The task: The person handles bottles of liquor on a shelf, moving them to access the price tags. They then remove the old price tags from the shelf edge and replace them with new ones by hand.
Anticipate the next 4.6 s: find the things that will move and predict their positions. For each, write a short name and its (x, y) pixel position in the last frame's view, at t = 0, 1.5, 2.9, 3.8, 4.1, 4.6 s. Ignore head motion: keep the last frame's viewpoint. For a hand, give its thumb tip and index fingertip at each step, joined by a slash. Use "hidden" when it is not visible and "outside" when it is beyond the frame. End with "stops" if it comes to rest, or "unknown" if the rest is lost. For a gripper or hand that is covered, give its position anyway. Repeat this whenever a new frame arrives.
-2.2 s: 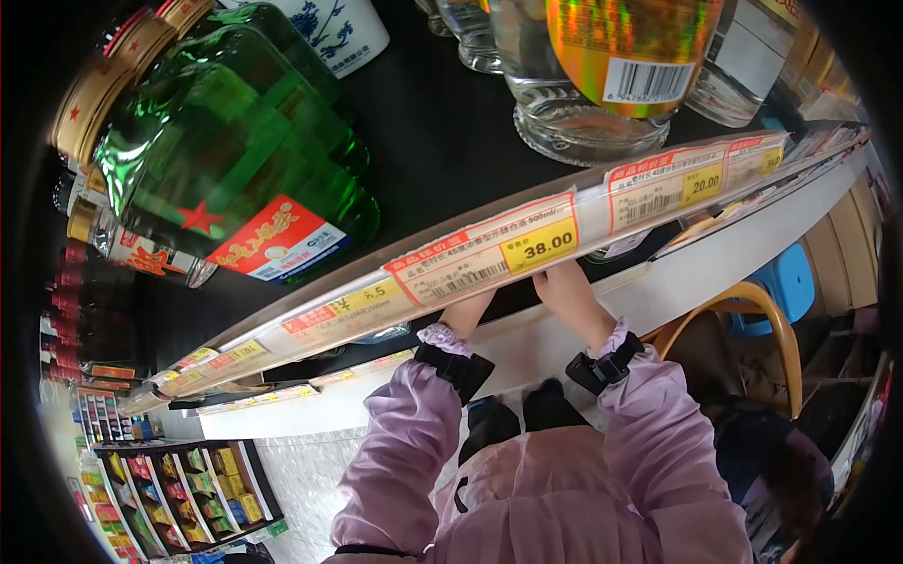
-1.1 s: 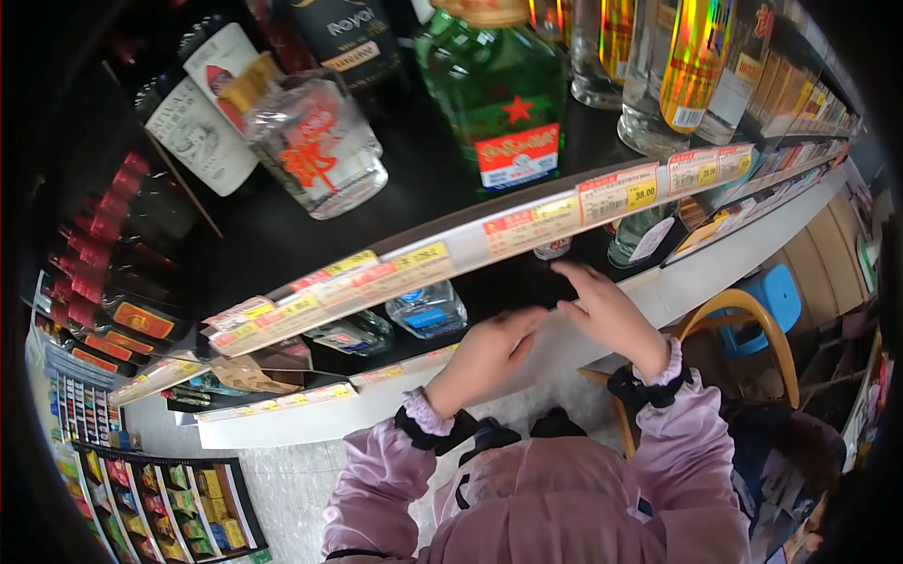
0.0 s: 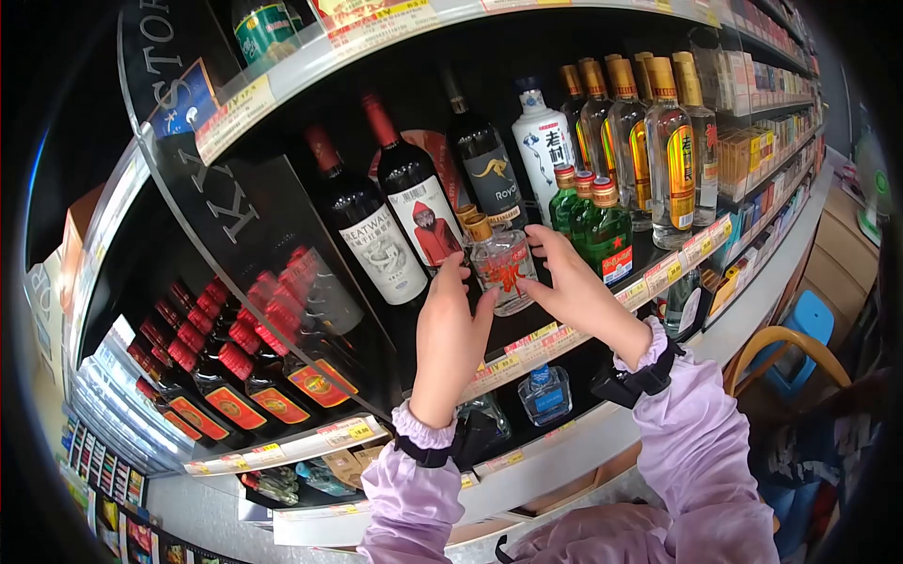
small clear liquor bottle with gold cap: (502, 268) (597, 321) (639, 336) hidden hidden hidden
left hand: (492, 293)/(463, 257) (584, 361)/(561, 310) (632, 360)/(622, 342) (625, 354)/(617, 344) (620, 359)/(612, 350) (623, 366)/(609, 349)
right hand: (521, 281)/(531, 225) (613, 343)/(624, 281) (649, 348)/(649, 323) (640, 340)/(644, 324) (637, 338)/(642, 326) (649, 356)/(652, 333)

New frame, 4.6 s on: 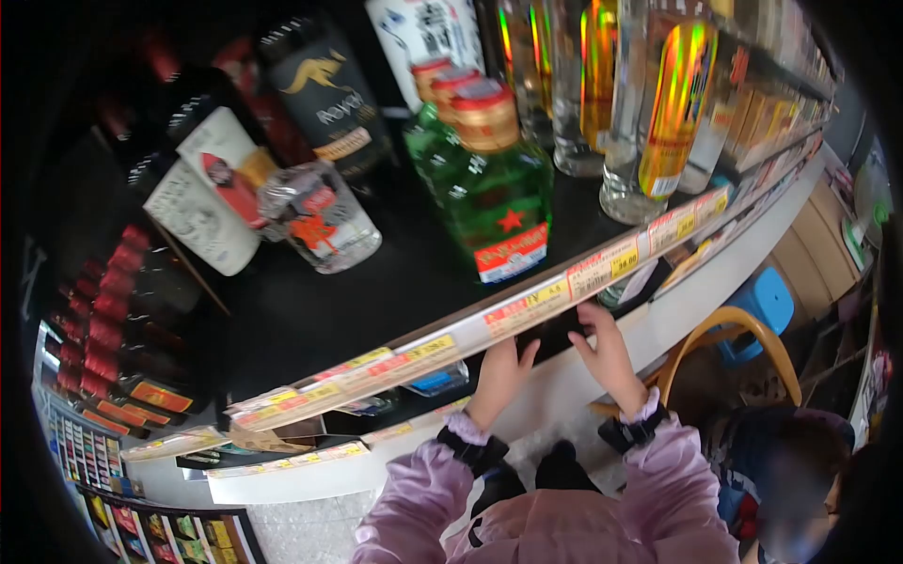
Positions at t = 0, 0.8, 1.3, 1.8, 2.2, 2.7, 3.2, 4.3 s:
small clear liquor bottle with gold cap: (319, 217) (319, 217) (319, 217) (319, 217) (312, 218) (323, 215) (290, 223) (524, 453)
left hand: (536, 344)/(520, 318) (405, 478)/(410, 461) (334, 504)/(328, 489) (250, 359)/(218, 296) (301, 245)/(257, 195) (323, 234)/(296, 197) (295, 234)/(263, 196) (528, 486)/(483, 436)
right hand: (573, 337)/(581, 308) (438, 472)/(425, 456) (380, 479)/(362, 464) (288, 332)/(254, 274) (312, 241)/(324, 133) (329, 226)/(336, 153) (297, 235)/(293, 168) (563, 480)/(555, 420)

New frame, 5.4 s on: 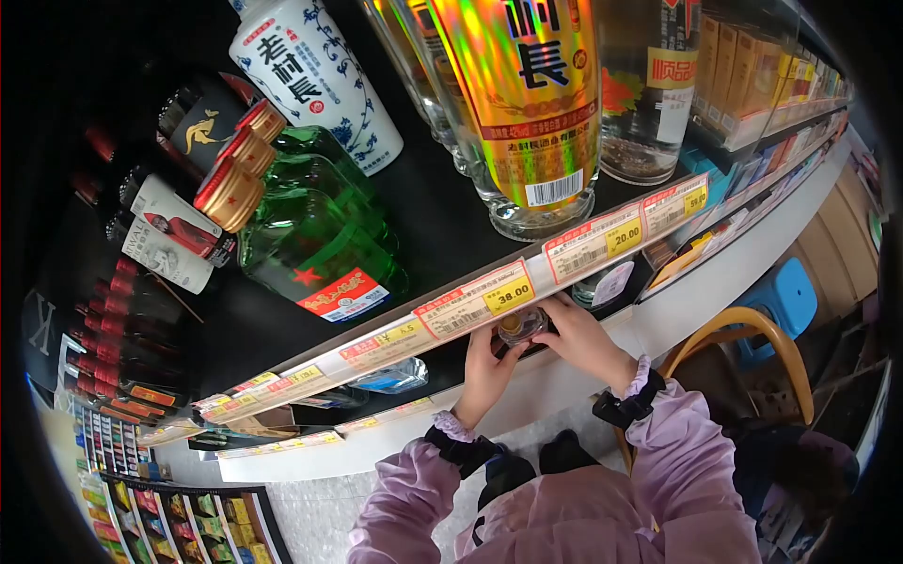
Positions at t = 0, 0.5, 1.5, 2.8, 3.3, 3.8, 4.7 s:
small green liquor bottle with red star: (310, 261) (310, 261) (310, 261) (310, 261) (308, 251) (158, 384) (390, 418)
left hand: (523, 347)/(503, 315) (526, 341)/(507, 315) (527, 340)/(502, 312) (276, 326)/(227, 264) (297, 299)/(268, 253) (182, 424)/(135, 367) (385, 437)/(373, 398)
right hand: (536, 338)/(531, 304) (540, 334)/(537, 299) (542, 339)/(539, 289) (319, 299)/(328, 186) (325, 275)/(340, 195) (193, 421)/(150, 328) (401, 435)/(412, 394)

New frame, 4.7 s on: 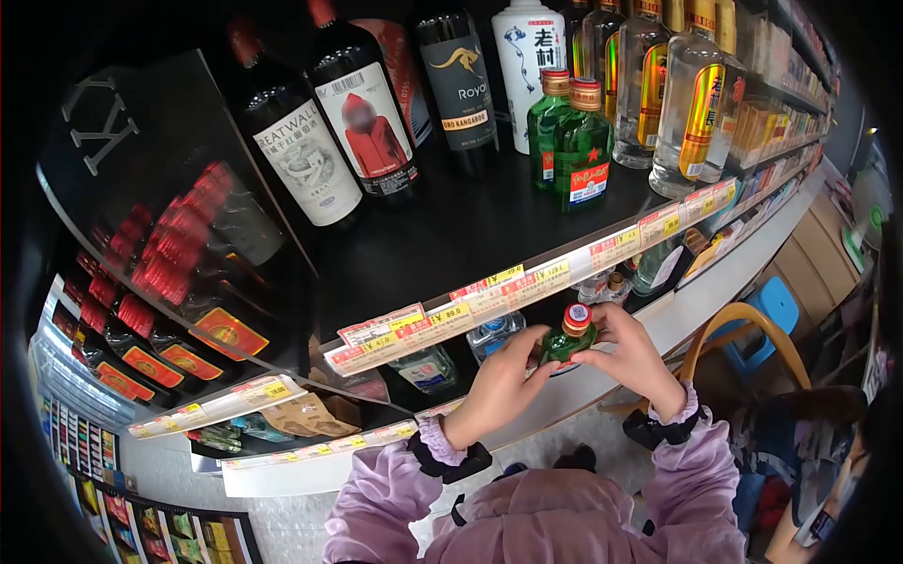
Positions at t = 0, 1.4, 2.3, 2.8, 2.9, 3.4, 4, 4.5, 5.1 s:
small green liquor bottle with red star: (567, 343) hidden hidden hidden hidden (561, 294) stops
small green liquor bottle with red star: (581, 152) (581, 152) (581, 152) (581, 152) (581, 152) (581, 152) (581, 152) (583, 146) (622, 128)
left hand: (553, 369)/(546, 329) (561, 328)/(548, 302) (550, 321)/(549, 306) (547, 323)/(538, 299) (546, 323)/(534, 294) (581, 340)/(583, 311) (574, 178)/(566, 129) (569, 167)/(543, 132) (607, 157)/(580, 106)
right hand: (574, 359)/(583, 320) (559, 282)/(558, 270) (575, 298)/(578, 283) (557, 281)/(556, 270) (553, 277)/(551, 266) (596, 307)/(584, 280) (613, 139)/(615, 91) (591, 153)/(590, 107) (625, 152)/(630, 92)

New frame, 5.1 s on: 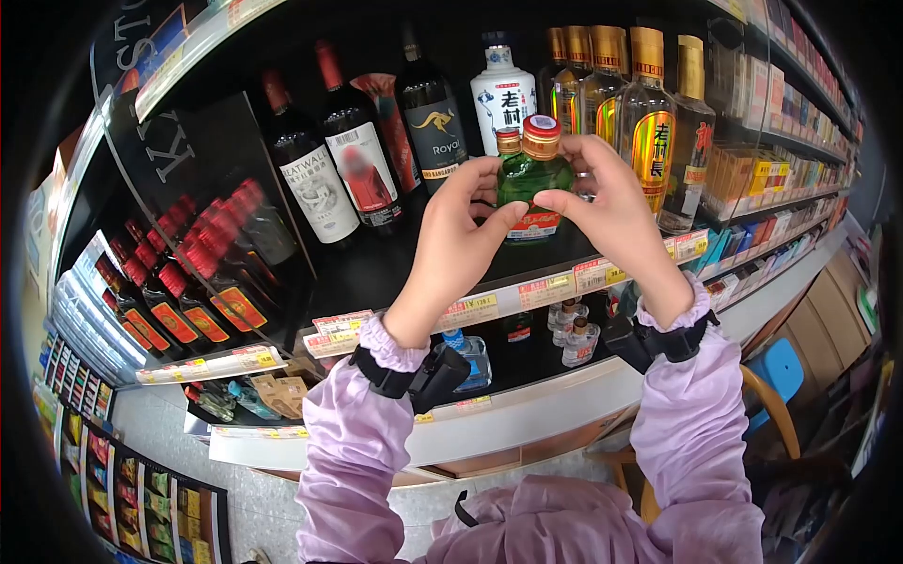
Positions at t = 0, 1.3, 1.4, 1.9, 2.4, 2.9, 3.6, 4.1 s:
small green liquor bottle with red star: (535, 183) (536, 351) (535, 350) (526, 349) (522, 353) (522, 348) (521, 339) (521, 339)
small green liquor bottle with red star: (506, 149) (506, 149) (506, 149) (506, 149) (506, 149) (506, 149) (506, 149) (511, 187)
left hand: (521, 209)/(503, 166) (528, 367)/(521, 343) (530, 365)/(521, 342) (531, 369)/(507, 337) (529, 369)/(506, 335) (526, 372)/(505, 337) (515, 375)/(530, 351) (492, 198)/(477, 155)
right hand: (537, 204)/(551, 150) (536, 348)/(541, 324) (535, 347)/(539, 325) (523, 336)/(526, 319) (526, 335)/(527, 320) (525, 330)/(531, 319) (545, 317)/(538, 292) (511, 179)/(524, 139)

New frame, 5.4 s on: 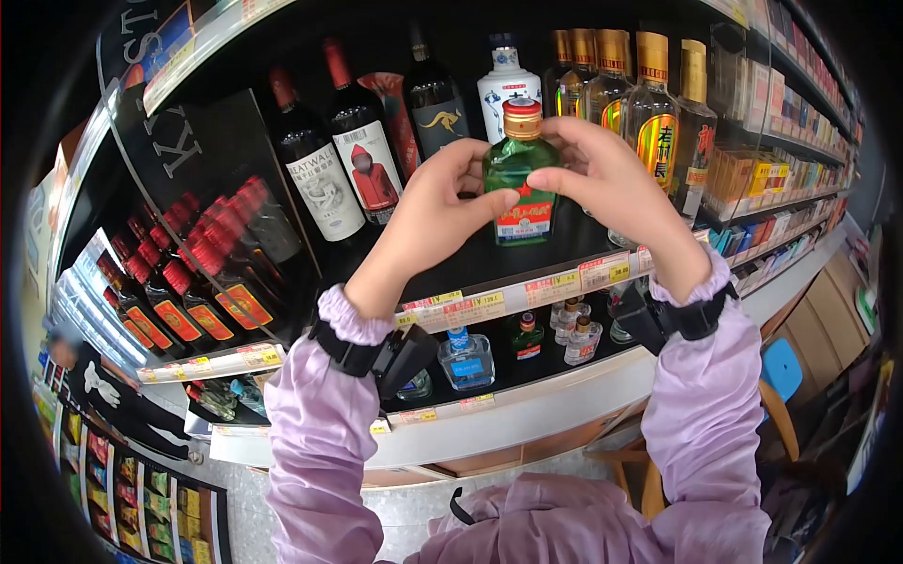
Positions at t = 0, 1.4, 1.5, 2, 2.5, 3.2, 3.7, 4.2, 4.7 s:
small green liquor bottle with red star: (522, 183) (535, 345) (535, 344) (532, 343) (532, 341) (527, 345) (516, 338) stops
left hand: (516, 196)/(506, 162) (535, 366)/(529, 344) (535, 367)/(528, 345) (531, 369)/(525, 347) (531, 369)/(522, 348) (529, 375)/(520, 347) (527, 384)/(513, 346) (504, 396)/(509, 369) (446, 395)/(453, 381)
right hand: (531, 178)/(528, 136) (541, 354)/(545, 337) (541, 354)/(543, 336) (538, 352)/(541, 333) (537, 354)/(539, 332) (536, 357)/(544, 334) (537, 357)/(543, 331) (543, 352)/(550, 325) (469, 362)/(477, 326)

